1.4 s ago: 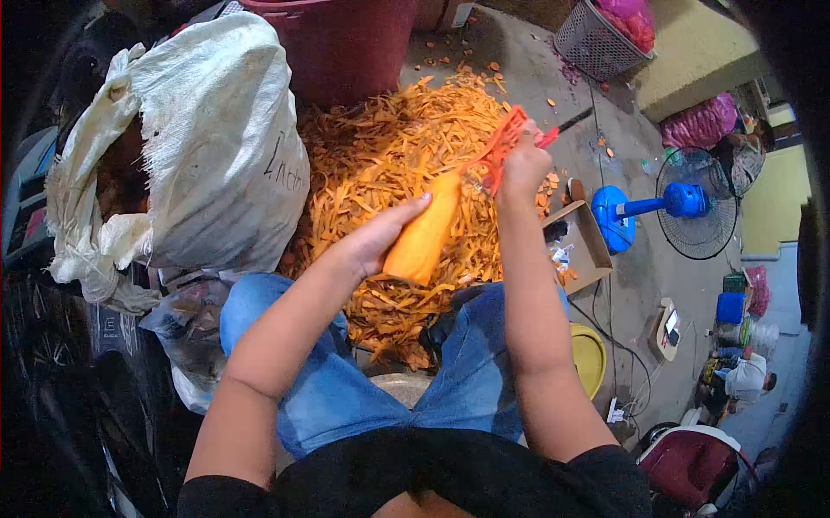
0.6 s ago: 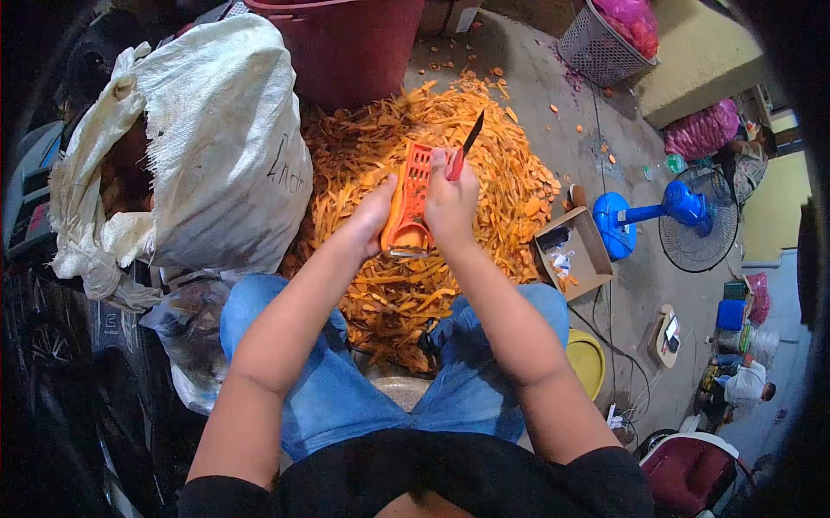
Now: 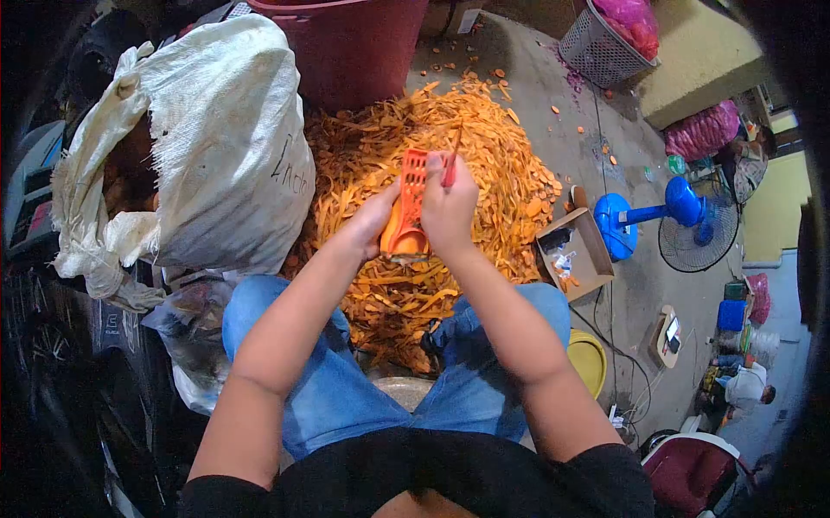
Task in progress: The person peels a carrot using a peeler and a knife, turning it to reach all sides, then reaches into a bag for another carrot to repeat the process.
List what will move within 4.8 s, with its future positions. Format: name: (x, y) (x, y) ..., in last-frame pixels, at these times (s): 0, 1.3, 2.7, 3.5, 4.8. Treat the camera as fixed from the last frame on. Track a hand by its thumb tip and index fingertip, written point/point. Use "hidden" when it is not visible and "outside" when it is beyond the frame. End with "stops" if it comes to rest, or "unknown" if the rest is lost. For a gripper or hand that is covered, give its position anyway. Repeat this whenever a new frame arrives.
large orange carrot: (396, 223) (389, 189) (388, 168) (417, 203) (394, 170)
orange-red plastic peeler: (411, 202) (416, 208) (451, 210) (440, 251) (438, 206)
red-handled knife: (453, 155) (449, 145) (437, 168) hidden (424, 175)
left hand: (401, 174)/(429, 189) (376, 163)/(392, 169) (398, 194)/(377, 163) (432, 230)/(423, 183) (391, 200)/(383, 168)
right hand: (436, 157)/(429, 165) (424, 160)/(414, 165) (446, 186)/(447, 189) (415, 212)/(411, 219) (445, 189)/(445, 182)

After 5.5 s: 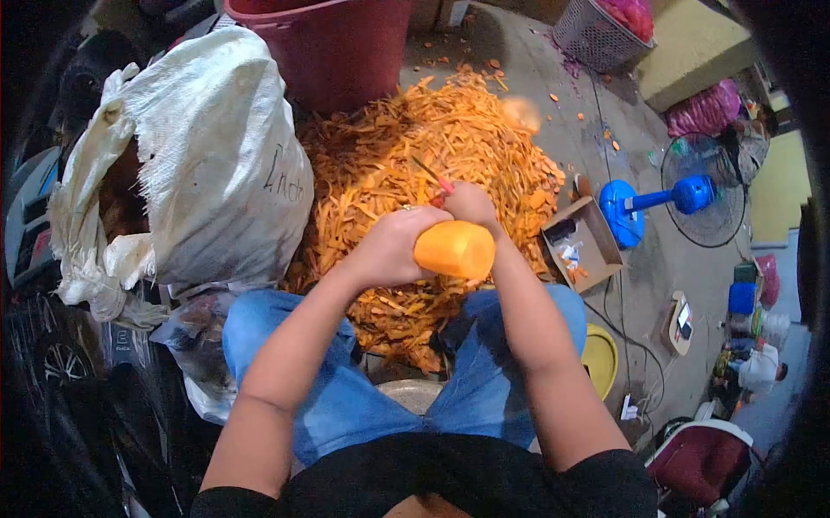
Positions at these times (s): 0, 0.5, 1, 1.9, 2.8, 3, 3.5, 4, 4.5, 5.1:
large orange carrot: (454, 249) (396, 227) outside hidden hidden hidden hidden hidden hidden hidden
large orange carrot: hidden hidden hidden hidden hidden hidden (121, 230) (244, 160) (362, 145) (409, 174)
orange-red plastic peeler: (438, 203) (461, 220) (465, 202) (456, 206) (453, 212) (452, 212) (449, 213) (447, 201) (440, 203) (451, 170)
red-handled knife: (436, 177) (452, 182) (460, 159) (444, 163) (440, 168) (436, 168) (431, 168) (442, 159) (446, 148) (489, 127)
left hand: (431, 260)/(443, 216) (391, 259)/(383, 226) outside (158, 211)/(163, 206) (139, 229)/(132, 226) (135, 232)/(129, 232) (115, 238)/(104, 234) (190, 208)/(250, 177) (342, 140)/(360, 117) (376, 166)/(400, 155)
right hand: (442, 200)/(449, 206) (450, 202)/(454, 209) (470, 181)/(470, 181) (458, 182)/(458, 181) (451, 187)/(456, 186) (448, 187)/(454, 186) (444, 184)/(450, 187) (450, 180)/(451, 178) (439, 175)/(433, 175) (466, 135)/(459, 146)

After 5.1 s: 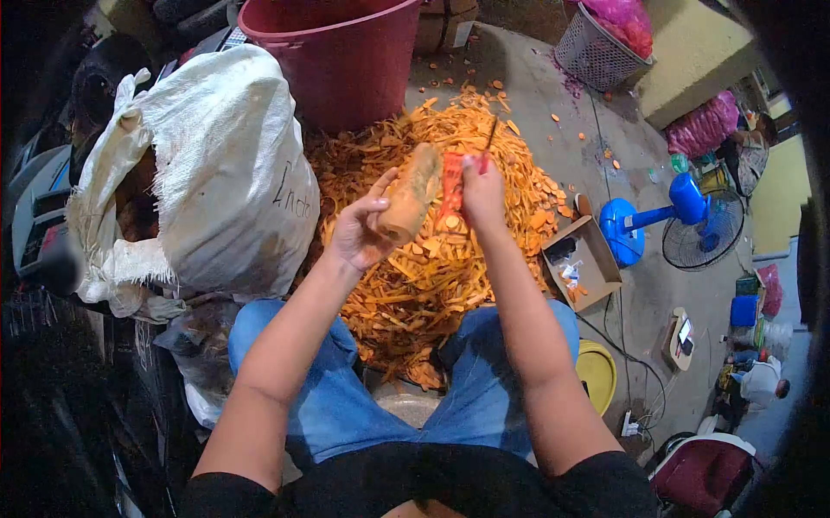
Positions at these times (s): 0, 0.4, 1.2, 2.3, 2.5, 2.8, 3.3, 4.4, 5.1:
large orange carrot: (411, 194) (416, 221) (422, 244) (413, 251) (420, 251) (410, 256) (414, 253) (434, 245) (412, 241)
orange-red plastic peeler: (451, 190) (447, 189) (492, 169) (417, 214) (459, 183) (412, 221) (418, 217) (503, 167) (426, 211)
red-handled knife: (488, 149) (502, 146) (551, 148) (456, 182) (500, 159) (450, 185) (459, 180) (544, 157) (485, 167)
left hand: (380, 186)/(403, 176) (399, 190)/(429, 202) (421, 219)/(442, 237) (409, 198)/(434, 211) (417, 213)/(437, 232) (413, 205)/(437, 217) (417, 209)/(437, 221) (427, 212)/(442, 226) (417, 203)/(438, 222)
right hand: (466, 157)/(459, 168) (464, 149)/(459, 173) (510, 146)/(503, 156) (454, 167)/(452, 179) (487, 152)/(488, 161) (442, 174)/(445, 178) (441, 175)/(444, 181) (528, 144)/(525, 154) (472, 161)/(474, 166)

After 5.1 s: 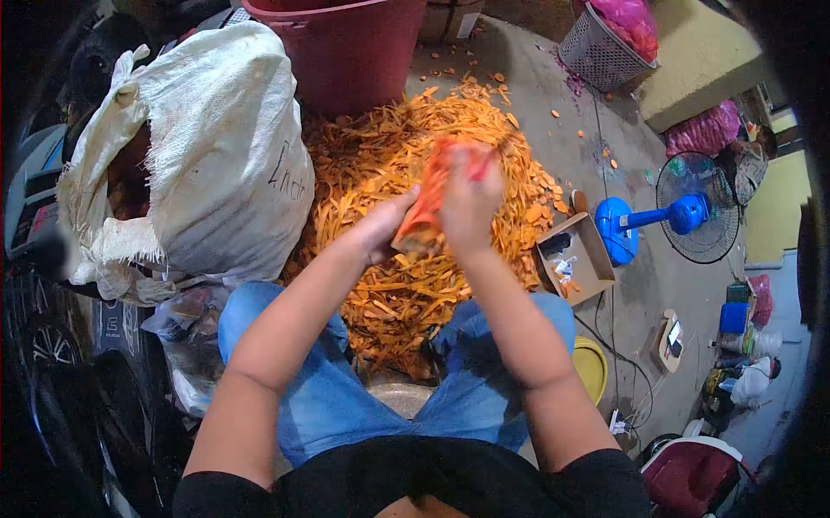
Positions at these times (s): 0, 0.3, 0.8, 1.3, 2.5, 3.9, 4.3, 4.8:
large orange carrot: (411, 227) (434, 232) (434, 230) (428, 227) (426, 229) (433, 235) (430, 232) (431, 223)
orange-red plastic peeler: (428, 196) (530, 156) (517, 155) (513, 151) (504, 154) (522, 151) (521, 152) (514, 150)
red-handled knife: (490, 154) (582, 152) (571, 148) (571, 142) (541, 151) (566, 143) (558, 148) (550, 149)
left hand: (418, 187)/(438, 208) (426, 205)/(442, 218) (431, 202)/(447, 219) (426, 199)/(443, 220) (421, 207)/(440, 224) (429, 208)/(447, 230) (425, 202)/(441, 215) (421, 195)/(443, 209)
right hand: (478, 147)/(479, 152) (547, 137)/(541, 144) (539, 139)/(533, 145) (541, 134)/(535, 139) (523, 141)/(518, 145) (541, 134)/(536, 142) (546, 136)/(543, 143) (531, 135)/(526, 140)

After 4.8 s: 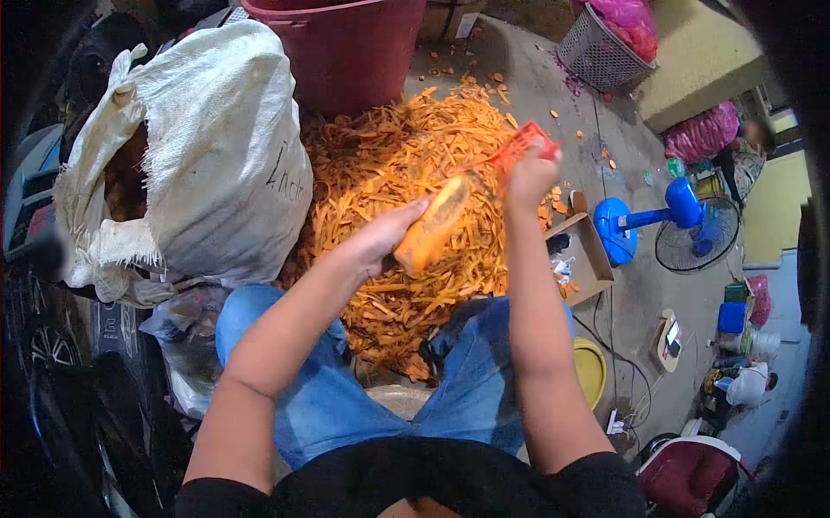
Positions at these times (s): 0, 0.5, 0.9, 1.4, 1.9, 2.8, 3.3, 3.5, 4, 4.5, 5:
large orange carrot: (432, 225) (428, 229) (440, 245) (391, 190) (398, 198) (396, 195) (410, 215) (408, 232) (395, 181) (407, 188) (393, 204)
orange-red plastic peeler: (515, 152) (496, 155) (551, 161) (429, 237) (432, 216) (428, 258) (447, 225) (479, 215) (449, 228) (446, 236) (460, 178)
red-handled knife: (551, 150) (556, 138) (593, 164) (409, 198) (430, 185) (402, 220) (435, 185) (487, 170) (452, 183) (446, 187) (507, 146)
left hand: (421, 197)/(444, 211) (421, 199)/(439, 215) (431, 216)/(448, 228) (376, 174)/(401, 184) (386, 175)/(411, 190) (382, 182)/(404, 188) (402, 195)/(423, 202) (409, 209)/(425, 224) (406, 204)/(390, 183) (400, 212)/(393, 181) (383, 175)/(417, 191)
right hand: (533, 137)/(528, 142) (525, 135)/(517, 146) (580, 150)/(571, 157) (436, 212)/(446, 208) (439, 194)/(452, 188) (434, 236)/(442, 226) (449, 200)/(464, 200) (489, 193)/(500, 194) (453, 200)/(455, 201) (440, 204)/(443, 207) (473, 151)/(465, 163)

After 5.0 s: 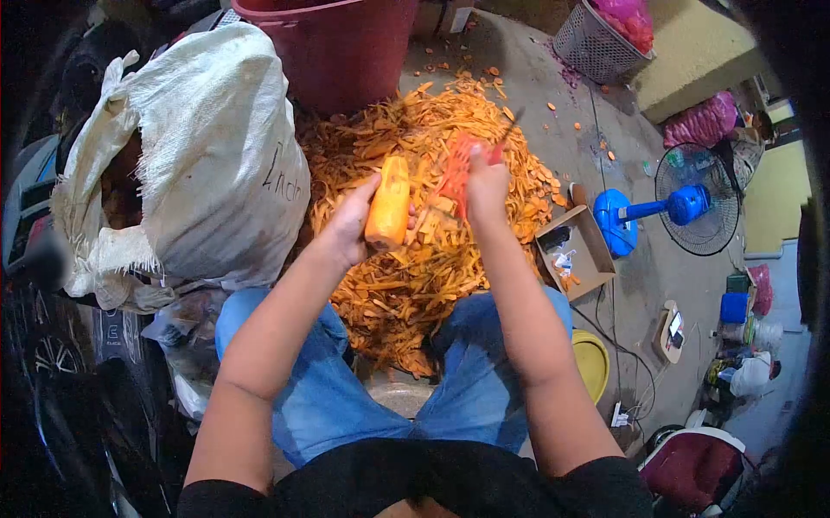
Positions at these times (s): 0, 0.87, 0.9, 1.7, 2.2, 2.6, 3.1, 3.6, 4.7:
large orange carrot: (389, 202) (403, 211) (401, 208) (397, 206) (411, 232) (437, 249) (404, 209) (435, 246) (382, 188)
orange-red plastic peeler: (456, 174) (457, 164) (447, 170) (465, 168) (420, 198) (510, 163) (437, 180) (502, 156) (395, 251)
red-handled knife: (503, 140) (518, 130) (504, 133) (527, 136) (460, 163) (548, 157) (497, 138) (538, 148) (413, 177)
left hand: (378, 174)/(413, 188) (399, 183)/(418, 202) (394, 180)/(415, 198) (391, 176)/(416, 191) (403, 189)/(426, 194) (432, 218)/(451, 240) (401, 185)/(422, 201) (432, 216)/(450, 243) (365, 143)/(386, 155)
right hand: (469, 146)/(461, 158) (489, 138)/(484, 149) (479, 139)/(475, 149) (490, 143)/(481, 151) (444, 159)/(445, 166) (538, 146)/(533, 156) (464, 146)/(463, 155) (523, 140)/(522, 147) (394, 202)/(384, 201)

